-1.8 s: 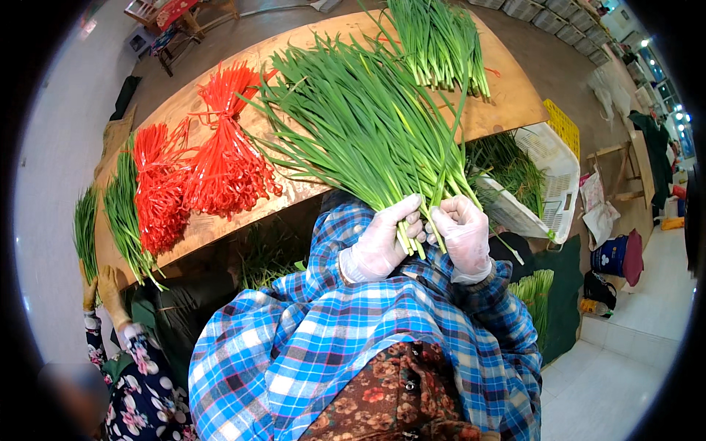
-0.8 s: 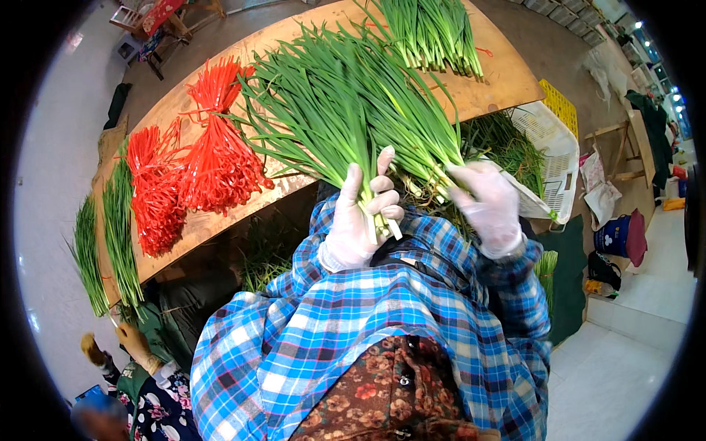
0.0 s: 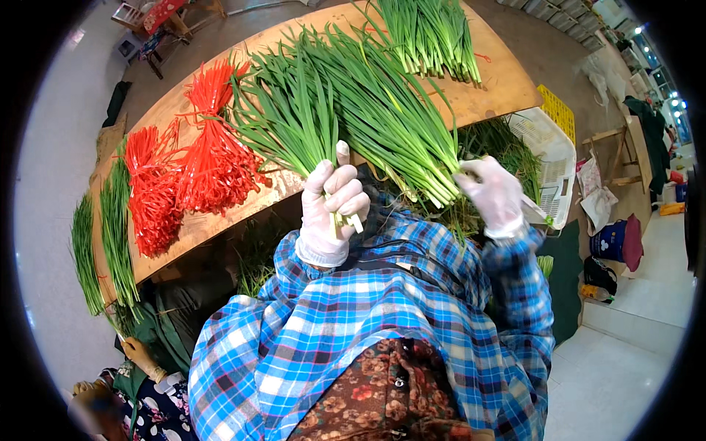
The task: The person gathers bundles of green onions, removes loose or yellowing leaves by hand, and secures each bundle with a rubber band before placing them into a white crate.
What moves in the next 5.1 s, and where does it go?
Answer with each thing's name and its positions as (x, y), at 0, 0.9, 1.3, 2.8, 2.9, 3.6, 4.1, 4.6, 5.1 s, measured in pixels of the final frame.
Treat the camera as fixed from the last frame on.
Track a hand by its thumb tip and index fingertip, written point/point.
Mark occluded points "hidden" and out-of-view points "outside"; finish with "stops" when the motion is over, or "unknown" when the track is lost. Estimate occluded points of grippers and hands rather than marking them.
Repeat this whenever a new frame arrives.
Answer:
bunch of trimmed green onions: (300, 121) (321, 129) (307, 126) (334, 134) (332, 133) (325, 134) (317, 133) (305, 134) (310, 135)
left hand: (324, 161)/(343, 145) (381, 171)/(394, 174) (355, 169)/(368, 164) (378, 185)/(404, 179) (379, 185)/(401, 179) (369, 175)/(379, 174) (346, 174)/(367, 154) (334, 173)/(366, 154) (376, 177)/(376, 166)
right hand: (460, 178)/(469, 169) (423, 197)/(408, 163) (500, 195)/(502, 188) (392, 210)/(403, 204) (393, 210)/(406, 207) (482, 228)/(492, 228) (422, 185)/(429, 187) (410, 186)/(423, 185) (413, 183)/(415, 187)

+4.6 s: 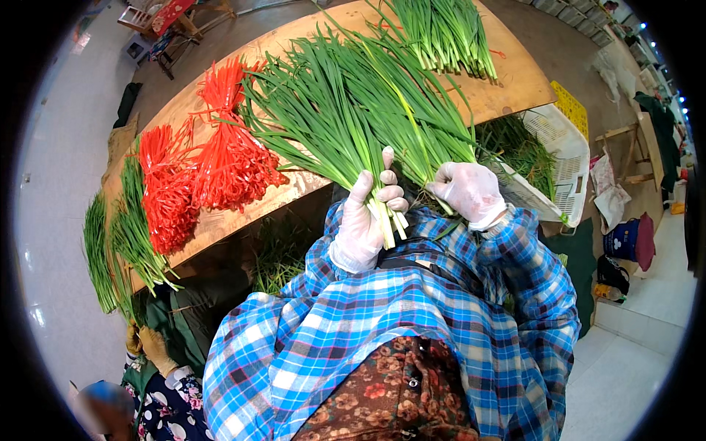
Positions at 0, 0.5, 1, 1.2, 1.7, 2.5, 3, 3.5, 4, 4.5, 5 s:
long yellowing leaf: (406, 106) (414, 106) (494, 126) (510, 149) (494, 149) stops
left hand: (358, 170)/(390, 152) (400, 174)/(400, 164) (398, 179)/(400, 175) (400, 179)/(401, 177) (399, 182)/(398, 173) (397, 177)/(399, 169) (400, 179)/(404, 169) (395, 177)/(401, 165) (392, 184)/(395, 145) (400, 170)/(412, 168) (405, 171)/(413, 168)
right hand: (432, 184)/(446, 184) (437, 181)/(439, 186) (476, 189)/(478, 194) (495, 215)/(499, 221) (409, 149)/(413, 145) (426, 204)/(424, 211) (421, 214)/(435, 211) (458, 233)/(450, 230) (454, 180)/(460, 170) (429, 225)/(438, 200) (431, 211)/(438, 217)

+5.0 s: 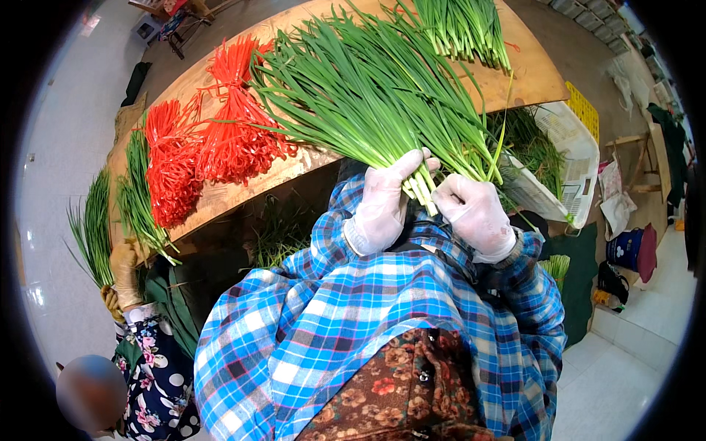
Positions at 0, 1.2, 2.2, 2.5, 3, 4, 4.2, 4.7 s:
bunch of trimmed green onions: (347, 110) (358, 108) (380, 99) (380, 82) (380, 77) (381, 117) (376, 116) (316, 5)
left hand: (414, 152)/(422, 150) (439, 172)/(448, 155) (467, 188)/(467, 170) (467, 193)/(468, 171) (458, 186)/(463, 165) (404, 148)/(420, 140) (402, 156)/(411, 135) outside
right hand: (439, 194)/(445, 200) (456, 161)/(454, 136) outside (568, 175)/(550, 137) (436, 130)/(414, 120) (416, 192)/(415, 146) (409, 200)/(421, 128) (308, 46)/outside

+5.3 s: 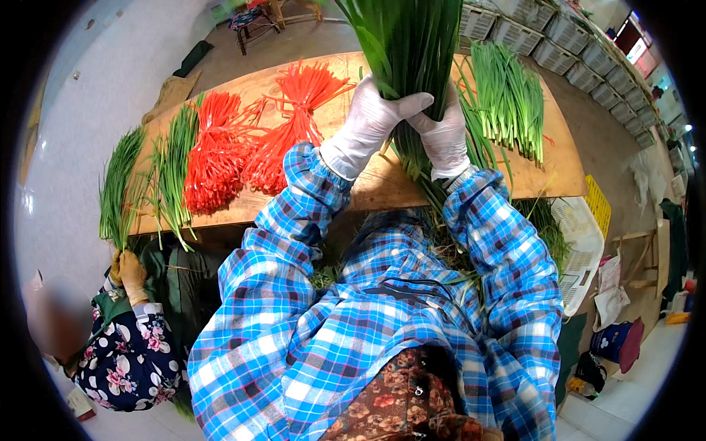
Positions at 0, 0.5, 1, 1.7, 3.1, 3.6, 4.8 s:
bunch of trimmed green onions: (410, 61) (386, 58) (348, 16) (506, 72) (501, 106) (506, 106) (505, 94)
left hand: (429, 100)/(423, 76) (407, 86)/(398, 58) (383, 70)/(378, 50) (502, 32)/(521, 19) (495, 58)/(474, 52) (508, 62)/(485, 46) (481, 93)/(478, 80)
right hand: (400, 104)/(427, 69) (372, 102)/(407, 55) (364, 100)/(404, 52) (511, 35)/(514, 35) (505, 82)/(519, 73) (521, 78)/(528, 72) (516, 156)/(513, 161)

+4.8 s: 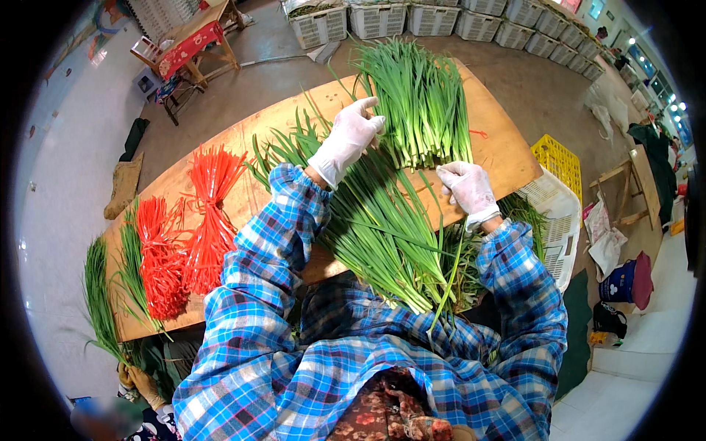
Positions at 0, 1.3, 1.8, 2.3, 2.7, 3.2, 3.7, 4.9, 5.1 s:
bunch of untrimmed green onions: (373, 226) (373, 226) (373, 226) (356, 229) (350, 246) (346, 129) (332, 178) (270, 183) (280, 178)
left hand: (382, 119)/(378, 103) (362, 256)/(377, 250) (307, 251)/(309, 251) (335, 177)/(341, 177) (349, 181)/(354, 182) (334, 70)/(330, 29) (358, 17)/outside (193, 86)/(220, 62) (210, 75)/(239, 55)
right hand: (441, 171)/(442, 175) (464, 271)/(467, 256) (462, 267)/(470, 253) (379, 254)/(391, 219) (359, 248)/(362, 221) (350, 134)/(355, 102) (312, 104)/(332, 78) (405, 166)/(388, 159) (446, 174)/(430, 153)

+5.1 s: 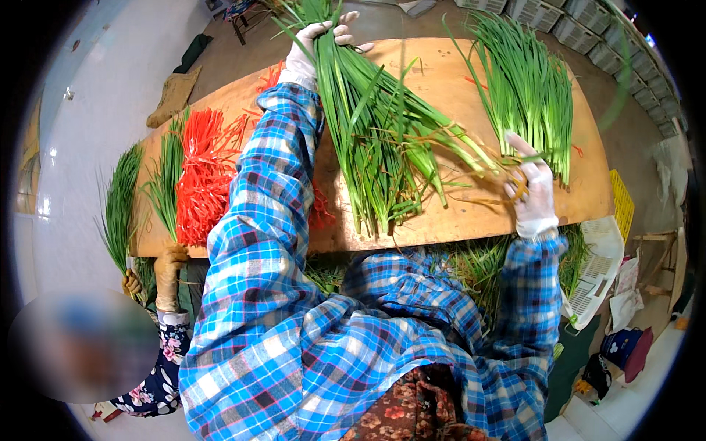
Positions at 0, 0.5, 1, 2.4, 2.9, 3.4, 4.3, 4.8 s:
bunch of untrimmed green onions: (373, 130) (375, 135) (382, 140) (392, 156) (411, 158) (404, 147) (409, 137) (409, 137)
handful of loose leaf scraps: hidden hidden hidden (417, 255) (445, 285) (496, 285) (563, 337) (564, 340)
single green onion: hidden hidden hidden hidden hidden hidden (517, 285) (504, 261)
left hand: (331, 23)/(359, 16) (339, 25)/(364, 21) (344, 26)/(364, 24) (359, 48)/(374, 50) (373, 57)/(385, 63) (364, 51)/(376, 56) (488, 270)/(518, 259) (490, 254)/(523, 240)
right hand: (521, 161)/(510, 142) (554, 212)/(558, 187) (439, 164)/(442, 159) (424, 225)/(417, 219) (445, 269)/(439, 257) (498, 319)/(494, 307) (560, 312)/(565, 300) (550, 314)/(555, 307)

